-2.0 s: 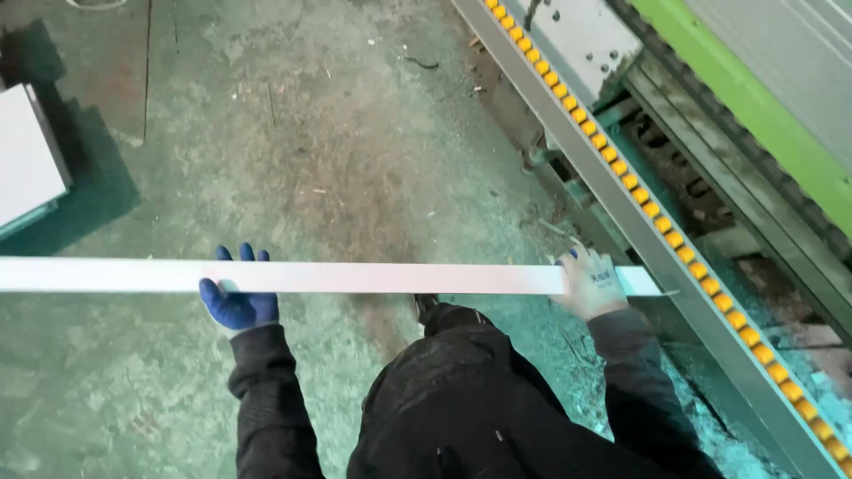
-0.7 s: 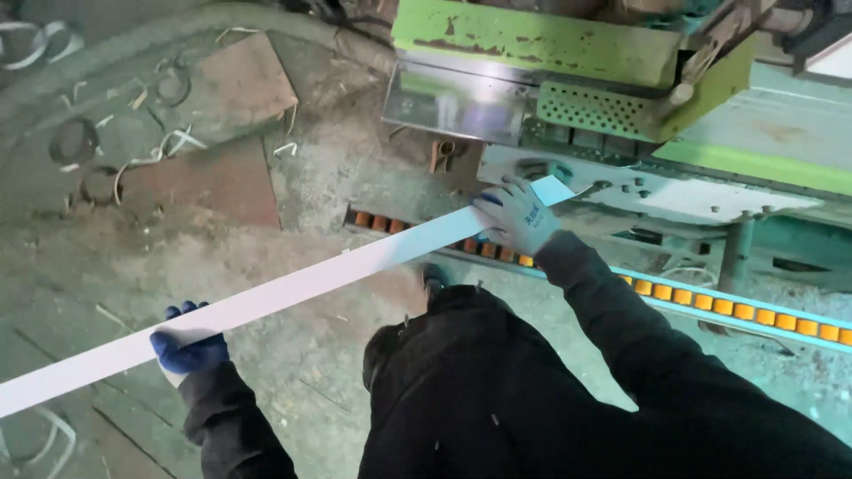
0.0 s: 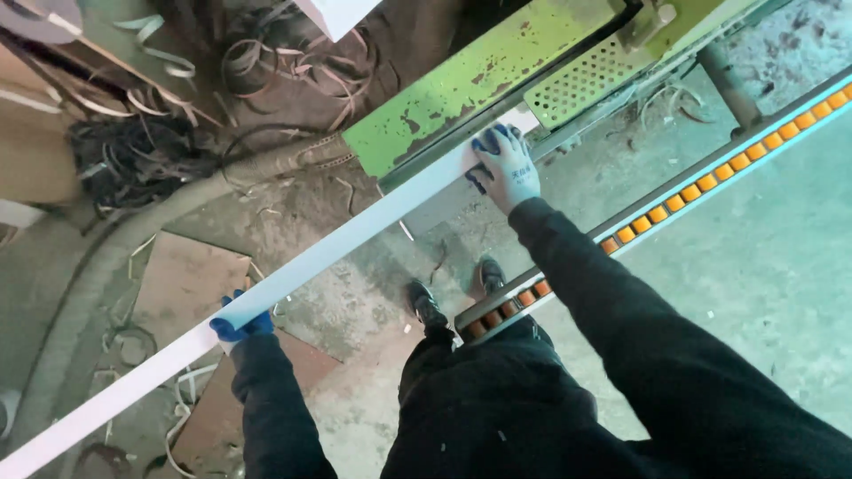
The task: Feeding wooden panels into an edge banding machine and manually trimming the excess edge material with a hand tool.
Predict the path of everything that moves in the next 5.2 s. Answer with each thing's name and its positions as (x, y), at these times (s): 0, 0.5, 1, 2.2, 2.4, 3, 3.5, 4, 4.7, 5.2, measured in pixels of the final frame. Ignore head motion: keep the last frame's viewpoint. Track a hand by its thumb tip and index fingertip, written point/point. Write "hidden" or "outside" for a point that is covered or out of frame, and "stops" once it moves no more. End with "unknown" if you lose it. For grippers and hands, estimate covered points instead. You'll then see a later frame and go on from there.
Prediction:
long white wooden strip: (273, 289) (277, 255) (321, 229) (365, 202) (366, 199) (400, 176) (441, 152) (475, 128) hidden hidden
left hand: (198, 317)/(213, 296) (205, 293)/(225, 272) (187, 307)/(224, 310) (334, 229)/(346, 242) (335, 222)/(354, 231) (342, 233)/(359, 238) (397, 276)/(411, 281) (540, 308)/(524, 270) (656, 217)/(658, 169) (832, 106)/outside
right hand: (470, 170)/(473, 146) (413, 176)/(470, 144) (487, 119)/(525, 113) (438, 152)/(494, 130) (461, 141)/(508, 121) (403, 183)/(462, 150) (462, 172)/(467, 156) (702, 288)/(695, 274) outside outside

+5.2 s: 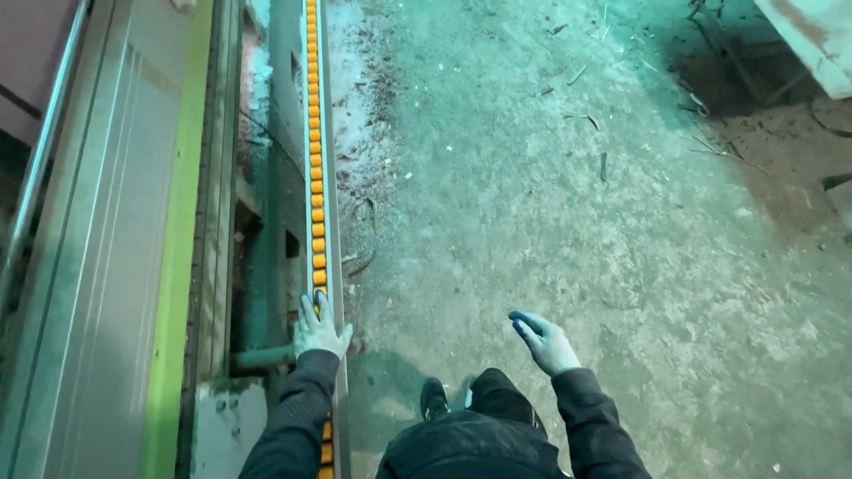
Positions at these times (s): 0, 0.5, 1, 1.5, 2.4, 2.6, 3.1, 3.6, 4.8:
left hand: (353, 329)/(321, 293) (329, 189)/(316, 160) (335, 107)/(317, 80) (332, 13)/outside outside outside outside outside outside
right hand: (512, 321)/(509, 312) (509, 179)/(509, 177) (444, 57)/(439, 60) outside/(440, 4) outside outside outside outside outside

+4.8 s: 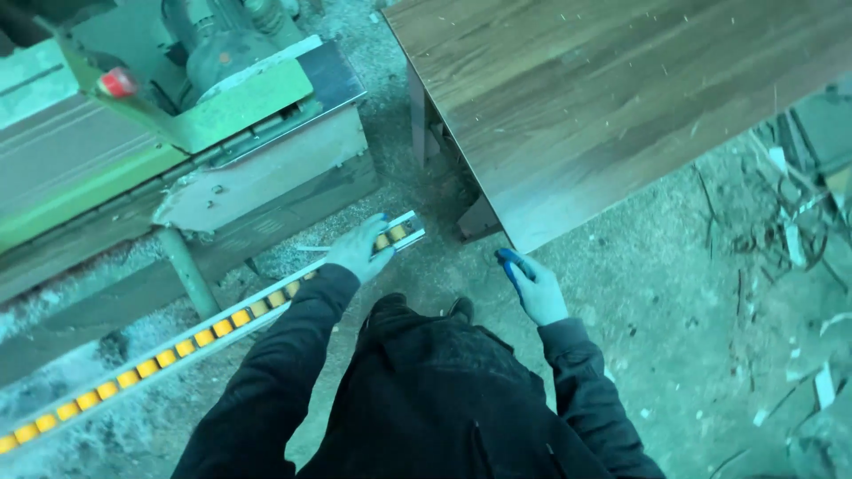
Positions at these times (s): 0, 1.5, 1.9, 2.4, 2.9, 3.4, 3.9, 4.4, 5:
left hand: (393, 249)/(389, 220) (249, 275)/(242, 282) (241, 277)/(236, 281) (235, 277)/(232, 281) stops
right hand: (505, 263)/(500, 247) (453, 119)/(466, 92) stops

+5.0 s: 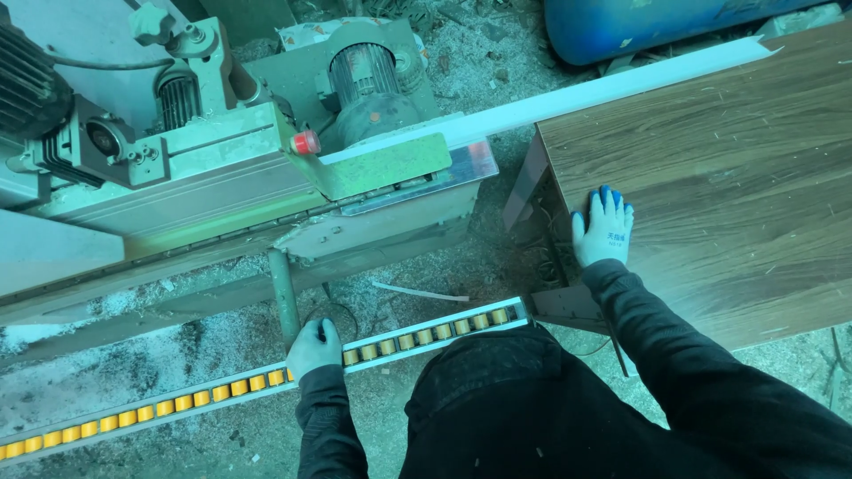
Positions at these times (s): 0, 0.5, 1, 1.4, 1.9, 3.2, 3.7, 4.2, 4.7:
long white wooden strip: (546, 106) (546, 106) (608, 61) (585, 63) (567, 243) hidden hidden hidden hidden
left hand: (328, 321)/(324, 324) (327, 320)/(323, 323) (356, 314)/(349, 325) (384, 357)/(361, 345) (417, 411)/(397, 406) outside unknown
right hand: (574, 212)/(594, 190) (574, 211)/(593, 189) (504, 153)/(510, 98) (529, 146)/(517, 113) (587, 224)/(578, 192) outside outside outside outside

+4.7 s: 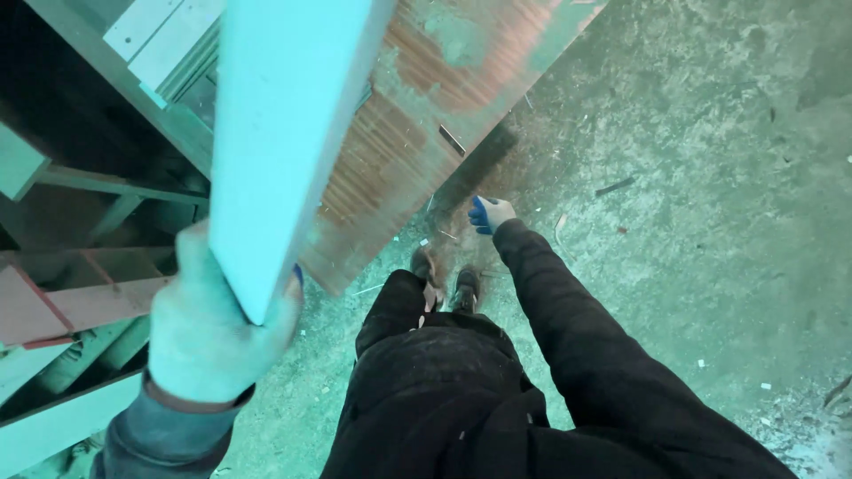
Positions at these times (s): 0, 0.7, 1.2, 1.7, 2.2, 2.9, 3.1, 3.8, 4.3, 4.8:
long white wooden strip: (280, 173) (373, 68) (409, 37) outside outside outside (394, 21) outside (393, 11) (396, 12)
dark trimming blade: (451, 140) (453, 111) (491, 30) outside outside outside outside outside outside outside
left hand: (289, 276)/(224, 225) (369, 124)/(341, 106) (412, 76)/(377, 78) (404, 10)/(373, 13) outside outside outside outside outside outside
right hand: (472, 194)/(474, 200) (456, 137)/(477, 152) (498, 80)/(497, 77) outside outside outside outside outside outside outside

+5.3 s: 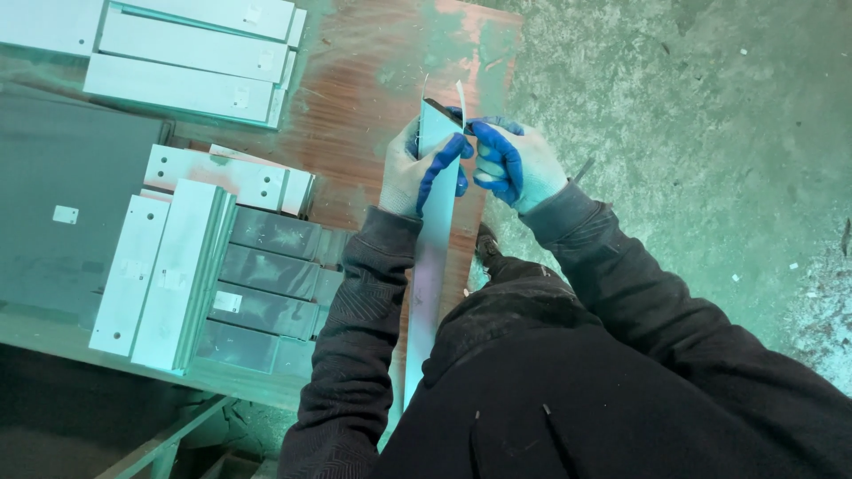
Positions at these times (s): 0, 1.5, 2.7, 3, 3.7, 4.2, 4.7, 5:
dark trimming blade: (447, 114) (453, 126) stops
left hand: (466, 136)/(454, 129) (476, 156)/(456, 149) (472, 153)/(456, 137) (478, 156)/(460, 141) (469, 152)/(457, 139) (475, 154)/(455, 131) stops
right hand: (476, 129)/(481, 134) (485, 145)/(468, 131) (485, 140)/(468, 129) (485, 139)/(466, 131) (485, 138)/(487, 147) (484, 138)/(492, 153) (482, 139)/(470, 136) (483, 140)/(473, 139)

